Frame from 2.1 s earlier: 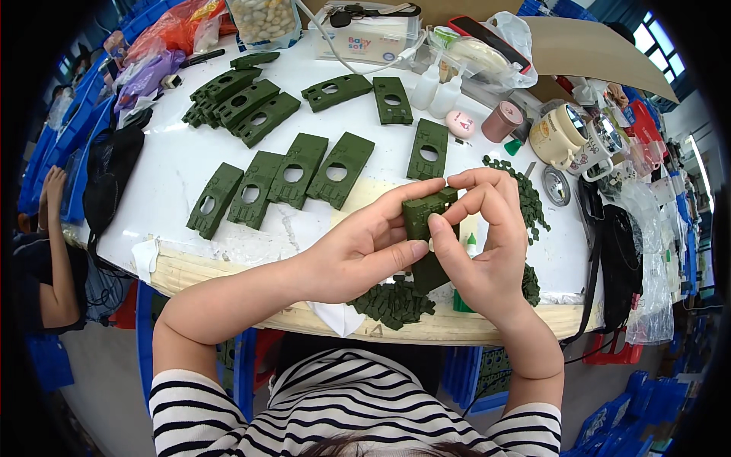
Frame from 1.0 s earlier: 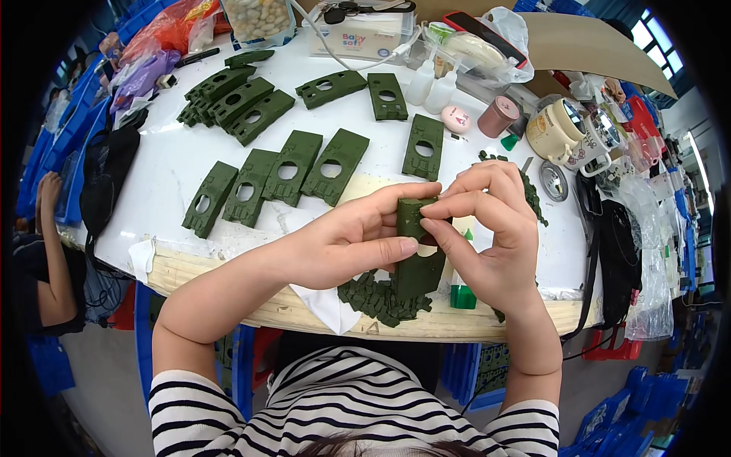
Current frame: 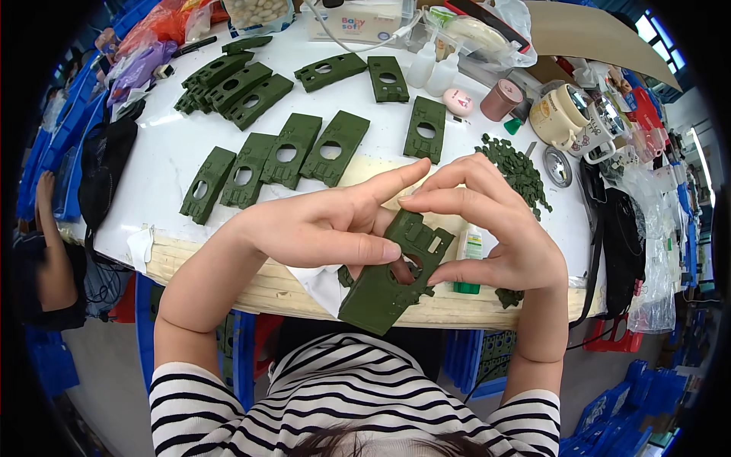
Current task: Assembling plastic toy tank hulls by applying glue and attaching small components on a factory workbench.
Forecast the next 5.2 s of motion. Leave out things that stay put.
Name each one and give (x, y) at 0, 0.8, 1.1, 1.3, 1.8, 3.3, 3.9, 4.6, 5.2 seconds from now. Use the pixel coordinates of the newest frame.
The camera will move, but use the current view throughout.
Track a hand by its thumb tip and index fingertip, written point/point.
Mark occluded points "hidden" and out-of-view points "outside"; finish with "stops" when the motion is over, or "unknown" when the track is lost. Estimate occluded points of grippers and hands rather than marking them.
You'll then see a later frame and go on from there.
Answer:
green plastic tank hull: (395, 272) (344, 106) (355, 115) (361, 118) (362, 118) (367, 141) (339, 113) (349, 116) (366, 122)
left hand: (393, 243)/(419, 175) (324, 89)/(366, 70) (339, 97)/(386, 84) (346, 101)/(392, 93) (344, 101)/(390, 93) (329, 102)/(406, 118) (298, 88)/(373, 93) (318, 93)/(384, 102) (331, 96)/(400, 107)
right hand: (437, 278)/(415, 205) (412, 248)/(412, 236) (400, 266)/(391, 253) (396, 267)/(393, 256) (386, 256)/(385, 244) (453, 171)/(447, 179) (398, 262)/(398, 258) (516, 243)/(525, 240) (511, 242)/(518, 241)

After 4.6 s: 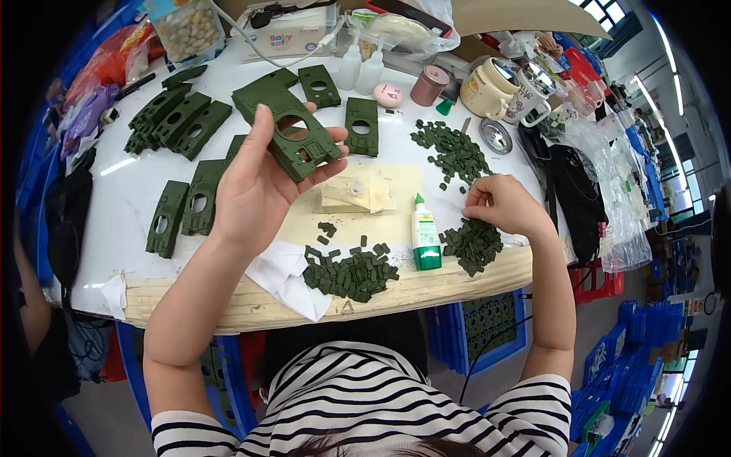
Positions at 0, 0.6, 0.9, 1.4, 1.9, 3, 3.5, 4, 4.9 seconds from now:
green plastic tank hull: (286, 126) (301, 128) (303, 132) (289, 125) (294, 139) (309, 132) (309, 133) (308, 132) (287, 125)
small green plastic hatch piece: hidden hidden hidden hidden (384, 131) (344, 176) (344, 178) (343, 176) (334, 159)
left hand: (255, 110)/(316, 107) (267, 110)/(331, 108) (272, 111)/(336, 109) (255, 109)/(322, 107) (260, 120)/(322, 120) (303, 130)/(328, 113) (310, 134)/(328, 111) (309, 137)/(329, 110) (296, 138)/(301, 94)
right hand: (469, 214)/(477, 210) (464, 214)/(470, 212) (460, 214)/(463, 209) (418, 115)/(412, 107) (392, 131)/(381, 125) (359, 189)/(366, 183) (360, 188)/(367, 180) (359, 185)/(371, 178) (348, 186)/(350, 164)

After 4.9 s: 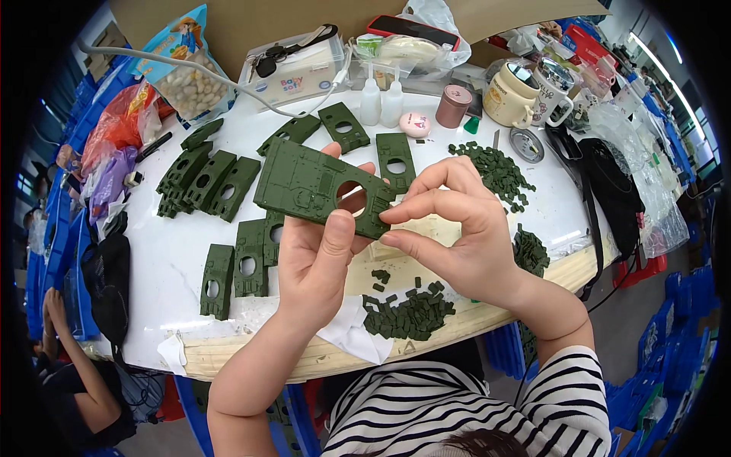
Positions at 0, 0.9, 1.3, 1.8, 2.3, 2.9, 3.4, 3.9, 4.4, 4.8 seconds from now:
green plastic tank hull: (324, 191) (332, 191) (333, 193) (370, 218) (395, 200) (396, 206) (333, 270) (181, 284) (181, 300) (181, 312)
green plastic tank hull: (217, 281) (217, 281) (217, 281) (217, 281) (217, 281) (217, 281) (217, 281) (217, 281) (224, 272) (221, 252)
left hand: (338, 208)/(330, 152) (336, 208)/(329, 158) (315, 182)/(366, 155) (365, 210)/(396, 190) (386, 240)/(383, 171) (398, 243)/(391, 173) (356, 280)/(301, 220) (196, 296)/(173, 283) (216, 255)/(199, 275) (251, 244)/(218, 265)
right hand: (396, 241)/(395, 221) (393, 240)/(393, 222) (406, 229)/(413, 202) (422, 196)/(417, 146) (435, 169)/(426, 132) (442, 168)/(434, 134) (413, 218)/(406, 170) (389, 236)/(384, 217) (313, 253)/(303, 224) (308, 251)/(292, 226)

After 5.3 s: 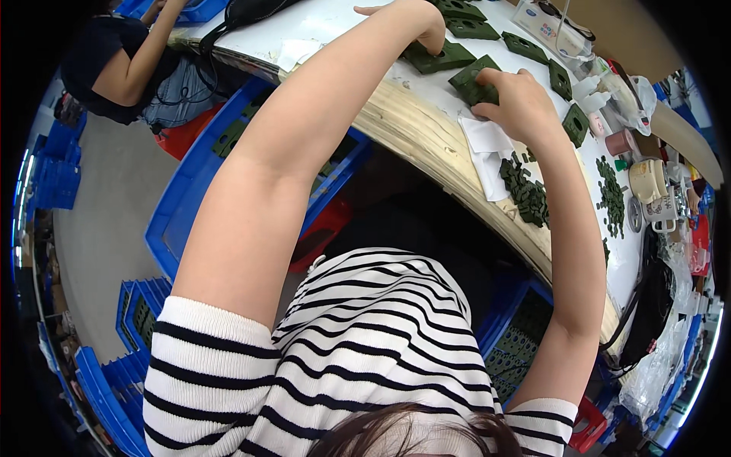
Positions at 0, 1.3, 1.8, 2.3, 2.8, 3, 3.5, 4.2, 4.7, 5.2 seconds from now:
green plastic tank hull: (441, 57) (259, 223) stops
green plastic tank hull: (474, 80) (367, 126) (323, 189) (308, 196) (283, 196) (282, 195) (294, 191) (206, 181) (213, 186) (222, 189)
green plastic tank hull: hidden (402, 128) (355, 176) (335, 184) (310, 206) (309, 203) (324, 196) (336, 188) (346, 190) (349, 188)
left hand: (427, 53)/(412, 46) (248, 221)/(234, 217) (317, 188)/(327, 181) (323, 206)/(319, 190) (295, 202)/(292, 189) (294, 198)/(292, 186) (301, 193)/(302, 178) (208, 176)/(209, 175) (211, 183)/(208, 177) (217, 186)/(212, 179)
right hand: (481, 109)/(481, 81) (397, 170)/(386, 138) (343, 223)/(338, 207) (330, 230)/(326, 220) (328, 229)/(321, 214) (324, 221)/(319, 211) (329, 200)/(328, 198) (358, 185)/(339, 188) (365, 188)/(347, 191) (367, 187)/(351, 189)

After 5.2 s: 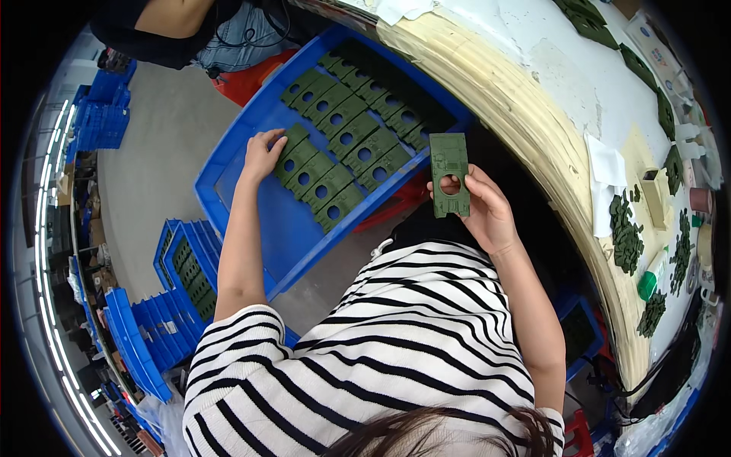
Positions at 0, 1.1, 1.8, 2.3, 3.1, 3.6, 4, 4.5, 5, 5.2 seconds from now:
green plastic tank hull: (450, 175) (268, 127) hidden hidden hidden hidden hidden hidden hidden hidden
green plastic tank hull: (596, 33) (596, 33) (596, 33) (603, 35) (594, 39) (594, 49) (591, 47) (627, 43) (695, 172) (691, 174)
white and green glue bottle: (652, 275) (652, 275) (652, 275) (652, 275) (675, 275) hidden hidden hidden hidden (712, 227)
left hand: (283, 138)/(279, 129) (255, 130)/(256, 126) (346, 58)/(343, 41) (589, 44)/(589, 27) (579, 41)/(582, 26) (579, 43)/(594, 23) (573, 46)/(591, 23) (604, 48)/(619, 20) (664, 170)/(691, 149) (659, 176)/(689, 155)
right hand: (468, 176)/(448, 173) (451, 192)/(441, 198) (457, 216)/(457, 210) (554, 273)/(563, 278) (667, 281)/(684, 276) unknown

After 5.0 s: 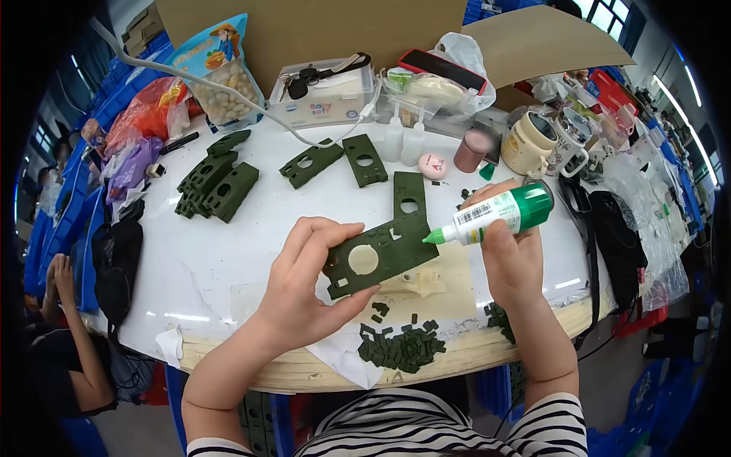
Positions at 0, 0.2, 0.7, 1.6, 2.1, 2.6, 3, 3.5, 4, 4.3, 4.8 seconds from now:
green plastic tank hull: (378, 255) (380, 255) (384, 261) (382, 261) (381, 260) (381, 260) (381, 260) (381, 259) (346, 240) (373, 293) (388, 315)
white and green glue bottle: (491, 216) (465, 232) (467, 231) (464, 231) (465, 231) (464, 233) (465, 233) (483, 225) (461, 237) (474, 236) (451, 260)
right hand: (491, 222)/(479, 199) (454, 240)/(453, 215) (454, 242)/(455, 214) (458, 238)/(454, 216) (452, 243)/(454, 214) (449, 243)/(449, 219) (449, 243)/(449, 218) (483, 229)/(473, 209) (475, 234)/(451, 220) (488, 246)/(461, 222) (437, 284)/(440, 241)

